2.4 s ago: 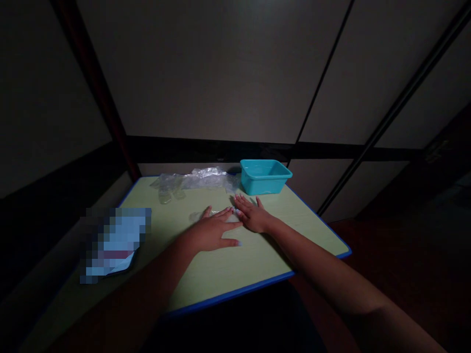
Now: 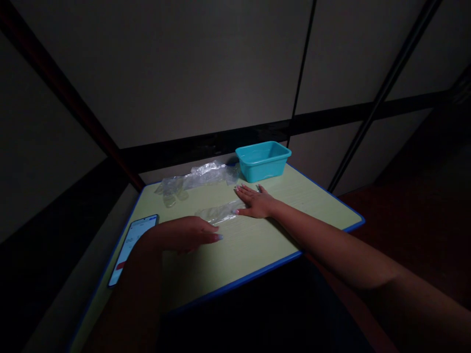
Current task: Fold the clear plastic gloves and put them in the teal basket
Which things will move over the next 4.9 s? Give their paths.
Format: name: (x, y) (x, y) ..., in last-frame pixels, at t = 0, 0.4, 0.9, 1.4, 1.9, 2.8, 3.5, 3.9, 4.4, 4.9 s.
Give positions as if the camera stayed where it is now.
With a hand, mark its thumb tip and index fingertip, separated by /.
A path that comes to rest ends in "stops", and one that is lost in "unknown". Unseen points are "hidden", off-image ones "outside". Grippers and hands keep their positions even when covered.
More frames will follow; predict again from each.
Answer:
clear plastic glove: (224, 212) (226, 210) (220, 213) (217, 213) (223, 211) (223, 212) (228, 209) (230, 207) (230, 208) (234, 207)
right hand: (235, 212)/(234, 189) (235, 210)/(234, 190) (240, 200)/(235, 189) (240, 199)/(235, 189) (240, 199)/(235, 190) (239, 201)/(234, 189) (244, 201)/(240, 188) (238, 204)/(231, 189) (240, 208)/(234, 194) (248, 205)/(244, 190)

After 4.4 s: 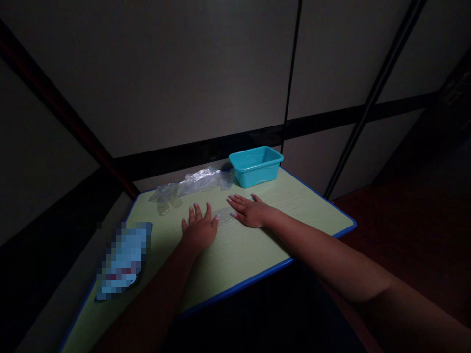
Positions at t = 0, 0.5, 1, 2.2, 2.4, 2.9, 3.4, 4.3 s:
clear plastic glove: (224, 215) (228, 214) (229, 213) (234, 211) (234, 212) (234, 212) (231, 212) (229, 211)
left hand: (217, 217)/(208, 204) (220, 218)/(208, 205) (222, 219)/(211, 201) (230, 229)/(229, 212) unknown
right hand: (232, 214)/(227, 200) (241, 211)/(238, 196) unknown

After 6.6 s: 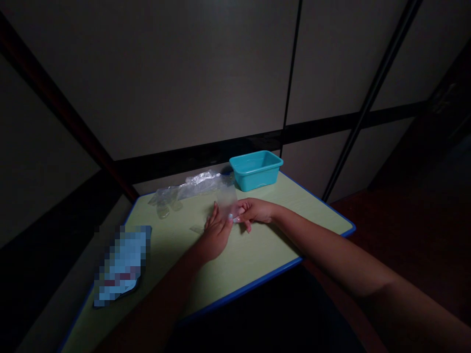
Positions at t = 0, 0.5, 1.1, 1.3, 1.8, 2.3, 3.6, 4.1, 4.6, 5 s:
clear plastic glove: (226, 203) (228, 221) (223, 220) (223, 221) (220, 224) stops
left hand: (230, 218)/(234, 208) (226, 208)/(231, 208) (215, 203)/(217, 212) (214, 203)/(214, 214) (209, 209)/(208, 217) (207, 217)/(207, 217) (200, 215)/(200, 218) stops

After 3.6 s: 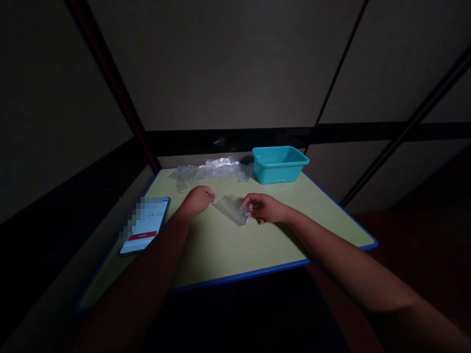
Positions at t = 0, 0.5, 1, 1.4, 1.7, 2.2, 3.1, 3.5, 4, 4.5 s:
clear plastic glove: (231, 209) (232, 210) (231, 210) (231, 209) (234, 210) (239, 215) (240, 211) stops
left hand: (215, 197)/(214, 200) (217, 200)/(215, 200) (215, 198)/(215, 201) (217, 199)/(215, 201) (226, 197)/(225, 193) (238, 211)/(243, 199) (243, 223)/(242, 197) (243, 219)/(242, 197) (246, 226)/(242, 197) (246, 225)/(240, 195)
right hand: (247, 216)/(243, 209) (242, 213)/(241, 205) (242, 212)/(239, 209) (242, 213)/(239, 209) (241, 212)/(240, 210) (241, 212)/(240, 209) (246, 203)/(243, 198) (246, 204)/(242, 199) (250, 199)/(246, 195) (241, 219)/(239, 190)

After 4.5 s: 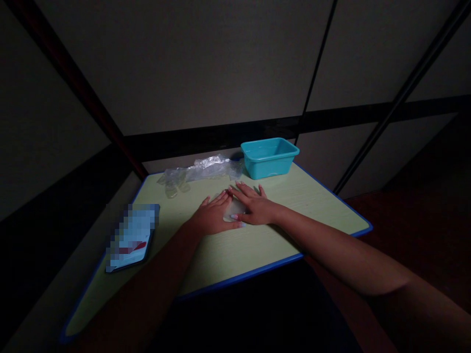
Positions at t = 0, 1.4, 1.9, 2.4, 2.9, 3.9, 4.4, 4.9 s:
clear plastic glove: (233, 211) (235, 208) (236, 206) (234, 203) (227, 201) (227, 196) (222, 198) (221, 197)
left hand: (241, 224)/(233, 194) (231, 210)/(229, 195) (228, 208)/(228, 195) (221, 206)/(225, 196) (220, 206)/(213, 193) (248, 208)/(239, 193) (246, 205)/(238, 189) (247, 204)/(239, 190)
right hand: (235, 218)/(230, 189) (245, 206)/(240, 187) (248, 202)/(244, 179) (248, 200)/(243, 183) (238, 215)/(232, 194) (238, 207)/(232, 192) stops

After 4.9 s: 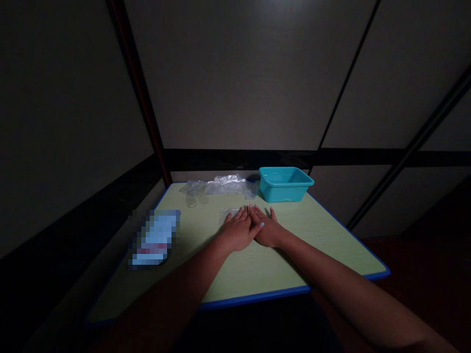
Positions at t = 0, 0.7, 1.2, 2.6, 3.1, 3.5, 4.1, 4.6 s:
left hand: (262, 224)/(254, 210) (241, 219)/(224, 208) (257, 233)/(252, 213) (251, 232)/(253, 217) (251, 234)/(253, 222) (249, 232)/(252, 223) (246, 228)/(249, 217) (241, 212)/(242, 196)
right hand: (249, 228)/(248, 208) (247, 226)/(248, 209) (248, 228)/(247, 210) (264, 208)/(261, 209) (247, 205)/(253, 209) (248, 203)/(248, 205) (250, 206)/(250, 208) (249, 206)/(245, 205)

